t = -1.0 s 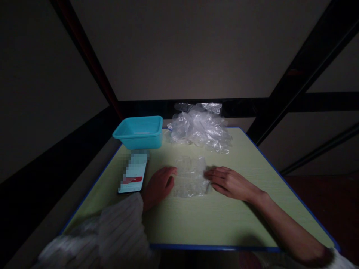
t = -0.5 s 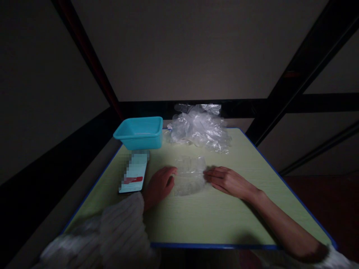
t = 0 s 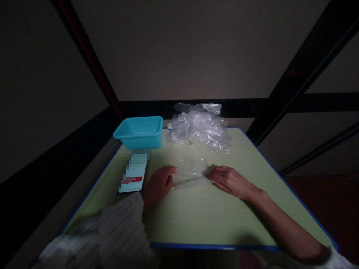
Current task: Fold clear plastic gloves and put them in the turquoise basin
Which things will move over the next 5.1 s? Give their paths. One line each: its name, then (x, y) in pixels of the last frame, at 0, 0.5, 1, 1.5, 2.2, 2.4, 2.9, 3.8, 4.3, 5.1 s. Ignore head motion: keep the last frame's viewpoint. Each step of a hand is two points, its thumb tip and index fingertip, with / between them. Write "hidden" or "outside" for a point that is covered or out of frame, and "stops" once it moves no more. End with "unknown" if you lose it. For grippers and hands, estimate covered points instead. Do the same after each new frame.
clear plastic glove: (190, 172) (191, 167) (191, 165) (192, 165) (191, 164) (191, 164) (190, 168) (189, 193) stops
left hand: (170, 178)/(177, 173) (167, 176)/(174, 164) (168, 174)/(171, 161) (168, 174)/(173, 164) (176, 178)/(183, 169) (176, 178)/(182, 168) (172, 174)/(177, 164) (175, 178)/(181, 170) (183, 188)/(192, 172) (180, 184)/(187, 167)
right hand: (210, 181)/(205, 180) (208, 166)/(215, 174) (208, 165)/(206, 161) (210, 165)/(207, 157) (196, 177)/(197, 160) (196, 178)/(197, 161) (205, 169)/(201, 159) (205, 179)/(193, 176) (216, 178)/(202, 177) (217, 176)/(206, 179)

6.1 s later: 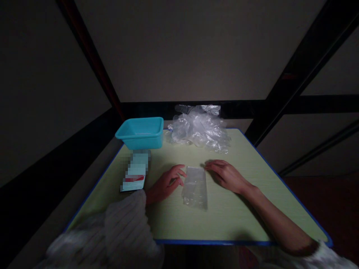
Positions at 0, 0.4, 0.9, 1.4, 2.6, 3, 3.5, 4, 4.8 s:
clear plastic glove: (195, 187) (195, 187) (196, 188) (196, 188) (196, 180) (194, 175) stops
left hand: (182, 179)/(185, 169) (179, 181)/(186, 180) (179, 182)/(188, 179) (179, 183)/(186, 186) (188, 178)/(187, 175) (187, 173)/(185, 173) (186, 172)/(184, 172) (186, 171)/(186, 172) (185, 170)/(182, 173)
right hand: (213, 172)/(202, 169) (206, 170)/(206, 169) (204, 175)/(204, 169) (203, 175)/(205, 170) (203, 164)/(210, 157) (200, 171)/(201, 165) (199, 173)/(201, 172) unknown

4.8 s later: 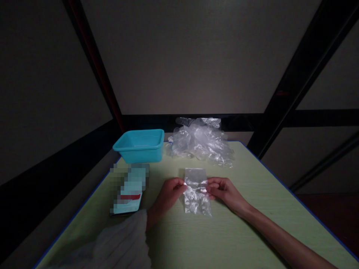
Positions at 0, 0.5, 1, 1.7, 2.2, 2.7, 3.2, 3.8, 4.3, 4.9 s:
clear plastic glove: (197, 191) (196, 191) (195, 190) (199, 195) (200, 194) (199, 194) (199, 197) (200, 198) (200, 202) (202, 198)
left hand: (187, 186)/(184, 191) (189, 188)/(185, 187) (189, 189)/(183, 181) (188, 188)/(186, 173) (191, 184)/(192, 188) (193, 186)/(192, 190) (195, 188)/(193, 194) (195, 194)/(191, 189) (193, 194)/(187, 195) (197, 203)/(191, 180)
right hand: (204, 191)/(203, 188) (204, 188)/(203, 186) (204, 188)/(198, 187) (210, 186)/(205, 189) (210, 182)/(203, 176) (205, 187)/(205, 197) (204, 189)/(205, 197) (203, 189)/(210, 201) (205, 187)/(210, 201) (207, 182)/(212, 194)

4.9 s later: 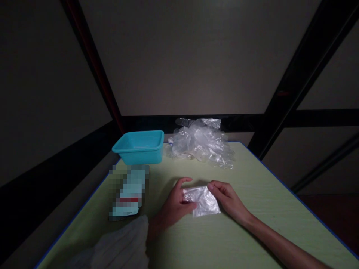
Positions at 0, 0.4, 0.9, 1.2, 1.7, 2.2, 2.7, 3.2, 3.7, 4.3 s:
clear plastic glove: (203, 201) (197, 192) (198, 195) (197, 195) (197, 194) (197, 193) (196, 193) (199, 187) (199, 189) (201, 191)
left hand: (198, 206)/(191, 181) (193, 199)/(187, 173) (195, 197)/(197, 192) (196, 202)/(197, 188) (195, 204)/(196, 184) (198, 205)/(195, 180) (196, 203)/(191, 173) (187, 181)/(188, 180) (189, 183)/(190, 186) (191, 190)/(190, 179)
right hand: (208, 185)/(213, 196) (205, 194)/(207, 181) (204, 194)/(200, 189) (202, 199)/(195, 186) (202, 203)/(195, 183) (202, 203)/(196, 178) (203, 203)/(196, 178) (205, 196)/(201, 173) (205, 197)/(200, 174) (211, 196)/(203, 176)

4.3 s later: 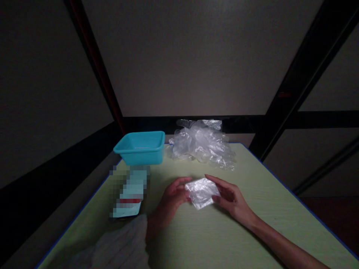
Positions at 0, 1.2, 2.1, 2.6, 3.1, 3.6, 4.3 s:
clear plastic glove: (202, 192) (189, 186) (190, 189) (190, 191) (191, 190) (192, 191) (220, 181)
turquoise plastic basin: (141, 148) (141, 148) (141, 148) (141, 148) (143, 147) (145, 145) (166, 161)
left hand: (191, 191)/(190, 180) (185, 186)/(176, 172) unknown
right hand: (211, 198)/(203, 177) (193, 189)/(190, 174) (192, 190)/(188, 178) (192, 191)/(189, 180) (194, 189)/(190, 180) (194, 190)/(190, 180) (223, 175)/(218, 166)

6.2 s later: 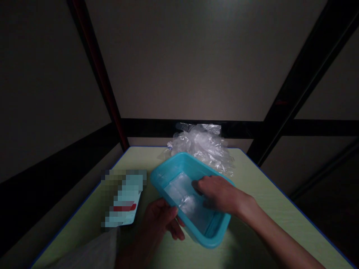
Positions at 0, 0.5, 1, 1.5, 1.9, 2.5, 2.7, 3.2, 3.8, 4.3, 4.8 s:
clear plastic glove: (202, 206) (201, 216) (203, 213) (186, 188) (149, 150) (148, 153) (148, 154) hidden hidden hidden hidden
turquoise plastic basin: (192, 199) (193, 200) (196, 202) (178, 176) (138, 145) (139, 152) stops
clear plastic glove: hidden hidden hidden hidden hidden hidden (217, 154) (214, 151) (213, 150) (217, 172) (218, 167)
left hand: (180, 207)/(178, 213) (181, 209)/(179, 215) (177, 209)/(181, 210) (161, 189)/(156, 193) (135, 159)/(131, 162) (142, 157)/(137, 162) (141, 157)/(138, 160) (161, 171)/(158, 173) (186, 200)/(181, 200) (186, 200)/(184, 192) (187, 205)/(191, 193)
right hand: (206, 201)/(199, 195) (204, 201)/(192, 210) (195, 178)/(188, 186) (233, 164)/(226, 163) (221, 179)/(212, 178) (217, 183)/(210, 184) (216, 183)/(210, 184) (216, 175)/(216, 168) (222, 168)/(219, 159) (196, 205)/(189, 199) (199, 195)/(197, 183)

